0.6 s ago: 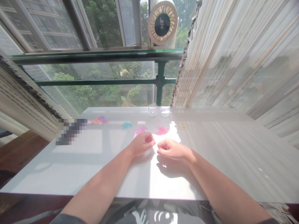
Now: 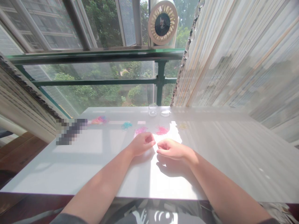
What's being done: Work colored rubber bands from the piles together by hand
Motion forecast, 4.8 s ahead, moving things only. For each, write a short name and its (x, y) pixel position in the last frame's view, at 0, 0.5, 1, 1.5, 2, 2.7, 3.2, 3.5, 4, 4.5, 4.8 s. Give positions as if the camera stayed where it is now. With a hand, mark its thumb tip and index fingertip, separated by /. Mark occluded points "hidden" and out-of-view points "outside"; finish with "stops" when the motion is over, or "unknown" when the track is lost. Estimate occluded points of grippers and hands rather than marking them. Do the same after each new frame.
left hand: (154, 143)/(152, 144) (153, 142)/(153, 144) (109, 129)/(107, 129) (111, 129)/(107, 126) (109, 128)/(108, 125) (151, 138)/(155, 138) (152, 144)/(156, 145) (152, 144)/(156, 145) (151, 141)/(153, 141) (155, 144)/(155, 145) (154, 144)/(155, 144)
right hand: (160, 152)/(168, 149) (160, 152)/(167, 150) (158, 151)/(167, 150) (159, 152)/(167, 150) (159, 150)/(167, 150) (157, 149)/(161, 150) (156, 146)/(159, 148) (156, 144)/(159, 148) stops

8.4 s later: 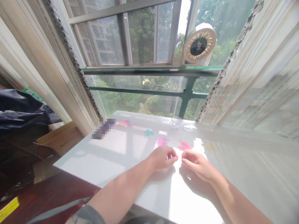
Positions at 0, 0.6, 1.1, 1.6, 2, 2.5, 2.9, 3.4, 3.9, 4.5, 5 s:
right hand: (182, 159)/(184, 164) (183, 160)/(184, 159) (182, 160)/(183, 161) (181, 160)/(181, 160) (185, 156)/(185, 158) (182, 160)/(182, 162) (184, 158)/(184, 160) (183, 160)/(182, 161) (182, 159)/(182, 160) (183, 160)/(182, 161) (183, 161)/(183, 163)

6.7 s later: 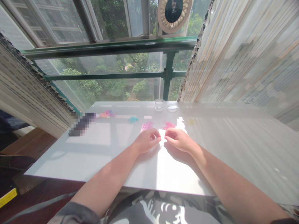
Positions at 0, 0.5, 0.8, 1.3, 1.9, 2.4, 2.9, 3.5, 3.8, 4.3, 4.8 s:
small strand of linked rubber bands: (163, 138) (165, 136) (165, 136) (165, 137) (164, 137) (164, 137) (166, 136) (163, 132) (165, 133) (171, 128) (178, 120)
left hand: (160, 139)/(160, 140) (160, 140)/(160, 141) (160, 140)/(160, 141) (161, 141)/(160, 142) (160, 142)/(160, 143) (160, 139)/(160, 141) (153, 129)/(152, 130) stops
right hand: (168, 138)/(167, 140) (169, 135)/(168, 137) (168, 135)/(168, 138) (169, 135)/(168, 138) (168, 135)/(168, 138) (169, 136)/(169, 139) (170, 137)/(167, 138) (166, 135)/(163, 133) (168, 136)/(166, 137) (173, 128)/(171, 129) (181, 120)/(180, 123)

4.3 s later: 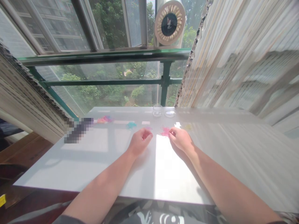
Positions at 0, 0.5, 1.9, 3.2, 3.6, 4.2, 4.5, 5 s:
small strand of linked rubber bands: (169, 133) (176, 126) hidden hidden (158, 136) (158, 137) stops
left hand: (151, 136)/(151, 136) (151, 135)/(151, 136) (100, 131)/(100, 126) (108, 121)/(112, 123) (152, 131)/(152, 136) (155, 137)/(154, 143) (156, 138)/(154, 143) (156, 139)/(155, 144)
right hand: (171, 134)/(169, 135) (178, 126)/(177, 129) unknown

